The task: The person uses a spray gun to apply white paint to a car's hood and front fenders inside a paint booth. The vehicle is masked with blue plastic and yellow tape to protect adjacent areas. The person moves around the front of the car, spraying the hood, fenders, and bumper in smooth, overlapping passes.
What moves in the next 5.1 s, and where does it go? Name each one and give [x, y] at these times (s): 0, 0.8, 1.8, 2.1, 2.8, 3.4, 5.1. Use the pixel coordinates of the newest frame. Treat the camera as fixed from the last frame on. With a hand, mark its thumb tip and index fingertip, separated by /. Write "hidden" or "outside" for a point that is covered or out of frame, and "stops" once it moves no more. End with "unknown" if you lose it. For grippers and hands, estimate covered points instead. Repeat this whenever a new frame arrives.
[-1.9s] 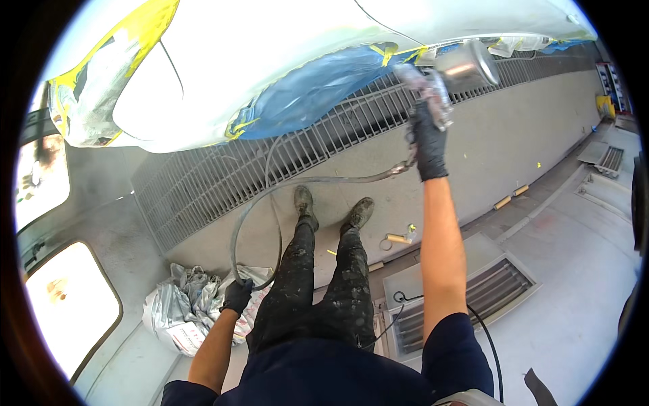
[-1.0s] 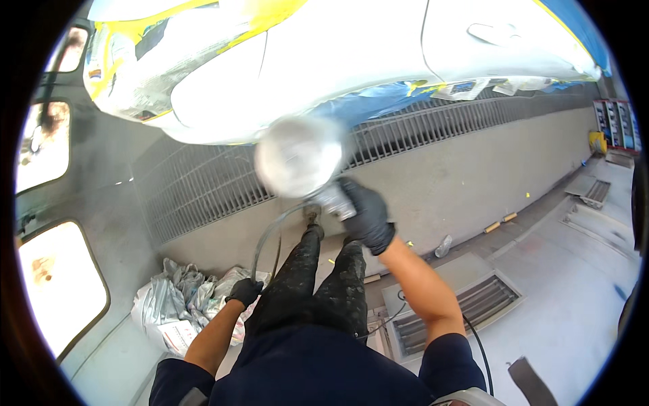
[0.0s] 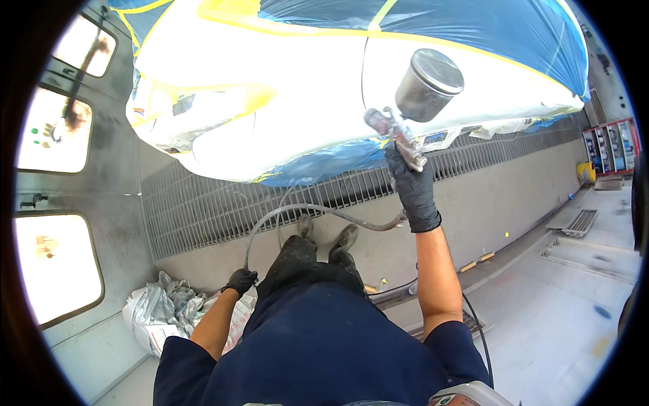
spray gun with metal cup: [410, 118] [417, 84] [570, 155] [571, 116] [567, 117] [553, 131] [588, 138]
gray air hose: [296, 207] [309, 200] [446, 177] [468, 162] [495, 173] [481, 178] [529, 150]
left hand: [255, 273]/[254, 281] [255, 262]/[251, 269] [413, 227]/[403, 233] [456, 214]/[449, 222] [508, 226]/[501, 236] [491, 230]/[484, 238] [530, 173]/[525, 175]
right hand: [391, 150]/[389, 145] [394, 123]/[398, 121] [561, 167]/[558, 163] [567, 126]/[563, 125] [566, 130]/[563, 128] [553, 142]/[551, 141] [587, 144]/[586, 143]

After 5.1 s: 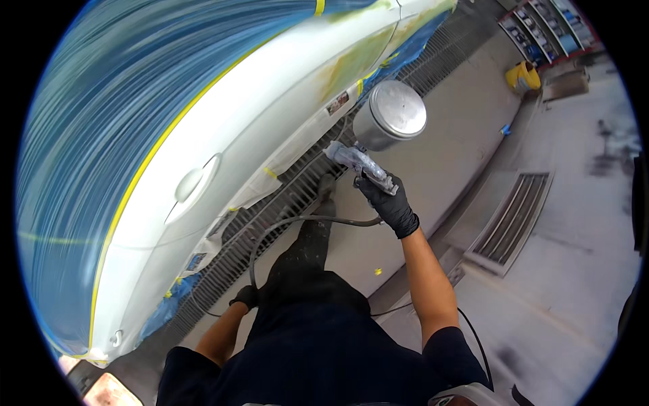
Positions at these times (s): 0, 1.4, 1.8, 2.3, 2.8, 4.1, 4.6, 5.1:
spray gun with metal cup: [371, 146] [463, 29] [395, 88] [462, 41] [393, 104] [445, 61] [372, 129] [428, 71]
gray air hose: [284, 221] [387, 160] [342, 198] [396, 154] [366, 208] [375, 152] [363, 203] [365, 150]
left hand: [260, 294]/[257, 298] [385, 252]/[379, 265] [370, 271]/[366, 284] [385, 248]/[379, 261] [376, 252]/[372, 262] [372, 222]/[368, 231] [370, 236]/[367, 245] [375, 212]/[372, 221]
right hand: [358, 184]/[359, 177] [452, 37]/[449, 40] [403, 104]/[401, 101] [453, 44]/[452, 49] [405, 113]/[401, 106] [431, 70]/[430, 70] [385, 135]/[380, 127] [416, 82]/[416, 79]

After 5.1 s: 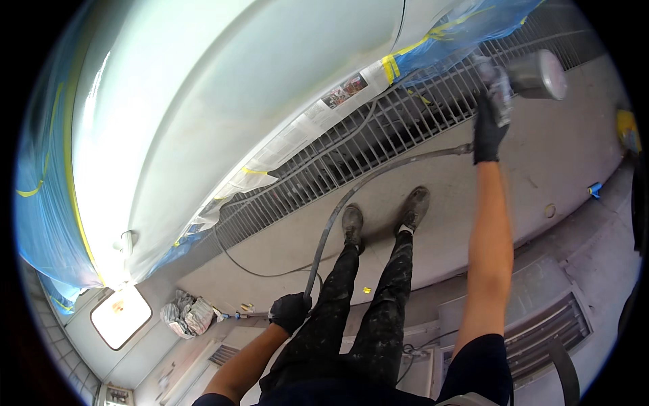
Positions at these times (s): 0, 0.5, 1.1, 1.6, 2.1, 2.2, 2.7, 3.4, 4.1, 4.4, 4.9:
spray gun with metal cup: [510, 83] [369, 146] [357, 160] [496, 96] [533, 132] [527, 124] hidden hidden [549, 28] [554, 40] hidden
gray air hose: [353, 191] [324, 245] [319, 237] [355, 194] [385, 203] [403, 192] [493, 76] [525, 46] [490, 127] [498, 134] [457, 41]
left hand: [309, 300]/[304, 306] [305, 308]/[298, 313] [312, 302]/[306, 308] [320, 300]/[314, 305] [340, 271]/[326, 275] [362, 262]/[345, 266] [492, 175]/[473, 191] [575, 161]/[566, 179] [521, 190]/[514, 208] [525, 195]/[515, 209] [502, 194]/[499, 202]
right hand: [476, 101]/[481, 93] [374, 175]/[375, 163] [355, 181]/[358, 171] [467, 109]/[467, 103] [532, 163]/[534, 149] [537, 161]/[537, 142] unknown

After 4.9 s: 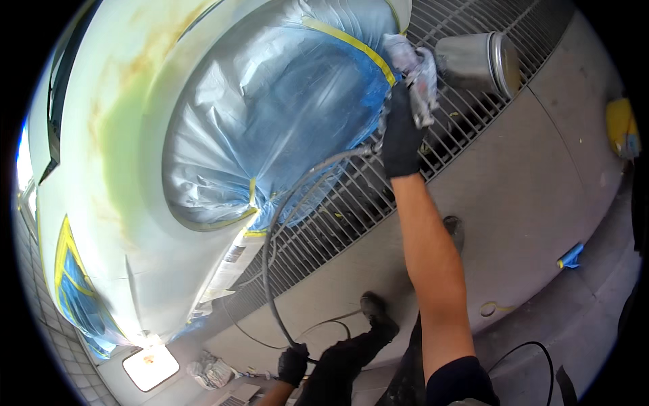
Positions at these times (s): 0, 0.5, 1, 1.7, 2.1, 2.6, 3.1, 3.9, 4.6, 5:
spray gun with metal cup: [436, 71] [402, 109] [277, 211] [297, 214] [299, 207] [295, 200] [454, 79] [214, 295] [113, 222] [83, 215]
gray air hose: [286, 199] [287, 223] [296, 276] [296, 271] [258, 255] [259, 246] [285, 199] [322, 328] [289, 341] [280, 325]
left hand: [304, 348]/[302, 352] [307, 309]/[301, 311] [304, 315]/[300, 317] [304, 315]/[300, 318] [303, 314]/[299, 318] [302, 312]/[300, 316] [304, 316]/[303, 319] [325, 397]/[322, 389] outside outside
right hand: [399, 92]/[394, 89] [387, 129]/[386, 122] [286, 234]/[286, 224] [305, 238]/[305, 229] [294, 232]/[287, 223] [290, 222]/[286, 205] [404, 90]/[417, 74] [242, 335]/[235, 310] [162, 348]/[152, 309] [117, 335]/[116, 296]

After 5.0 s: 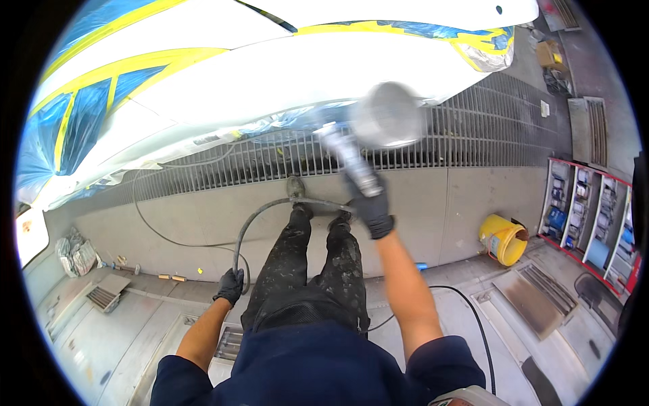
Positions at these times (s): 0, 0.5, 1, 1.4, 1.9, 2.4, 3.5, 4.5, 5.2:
spray gun with metal cup: [363, 142] [442, 139] [201, 182] [494, 124] [491, 144] [478, 148] [495, 161] [586, 59] [600, 58]
gray air hose: [266, 206] [277, 194] [218, 222] [313, 180] [362, 177] [379, 175] [388, 188] [419, 149] [451, 144]
left hand: [243, 271]/[239, 277] [239, 258]/[236, 261] [223, 266]/[222, 274] [264, 245]/[259, 253] [347, 246]/[339, 258] [375, 246]/[366, 259] [362, 244]/[351, 251] [363, 244]/[353, 258] [414, 224]/[404, 242]
right hand: [349, 179]/[351, 167] [403, 159]/[407, 154] [228, 204]/[229, 177] [473, 137]/[470, 140] [486, 158]/[483, 156] [471, 159]/[468, 159] [488, 175]/[484, 174] [578, 71]/[573, 70] [595, 69]/[589, 66]

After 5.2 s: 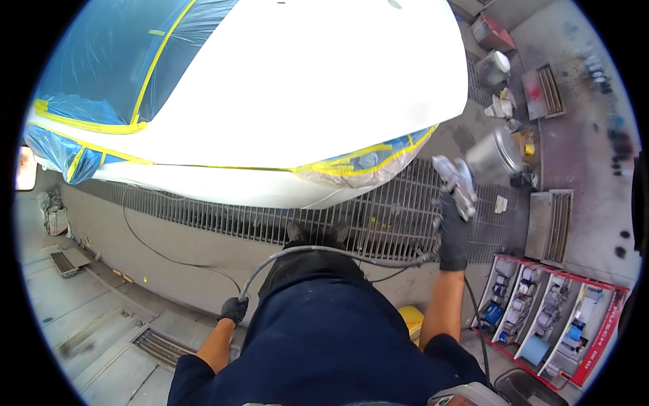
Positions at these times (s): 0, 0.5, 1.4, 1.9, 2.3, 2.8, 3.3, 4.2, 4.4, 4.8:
spray gun with metal cup: [471, 175] [432, 202] [467, 230] [481, 237] [421, 206] [427, 211] [420, 215] [416, 209] [440, 186] [452, 187]
gray air hose: [306, 248] [286, 262] [410, 299] [409, 309] [372, 283] [361, 282] [352, 290] [373, 289] [386, 271] [397, 272]
left hand: [247, 297]/[243, 306] [244, 291]/[238, 297] [437, 354]/[437, 358] [407, 359]/[407, 364] [393, 339]/[389, 347] [368, 340]/[365, 347] [365, 345]/[362, 351] [375, 340]/[372, 348] [384, 332]/[384, 340] [401, 315]/[401, 323]
right hand: [445, 195]/[444, 189] [418, 233]/[418, 229] [468, 255]/[465, 248] [475, 256]/[473, 250] [416, 223]/[415, 219] [415, 223]/[416, 222] [408, 225]/[408, 222] [416, 221]/[414, 218] [437, 197]/[436, 192] [455, 201]/[450, 198]

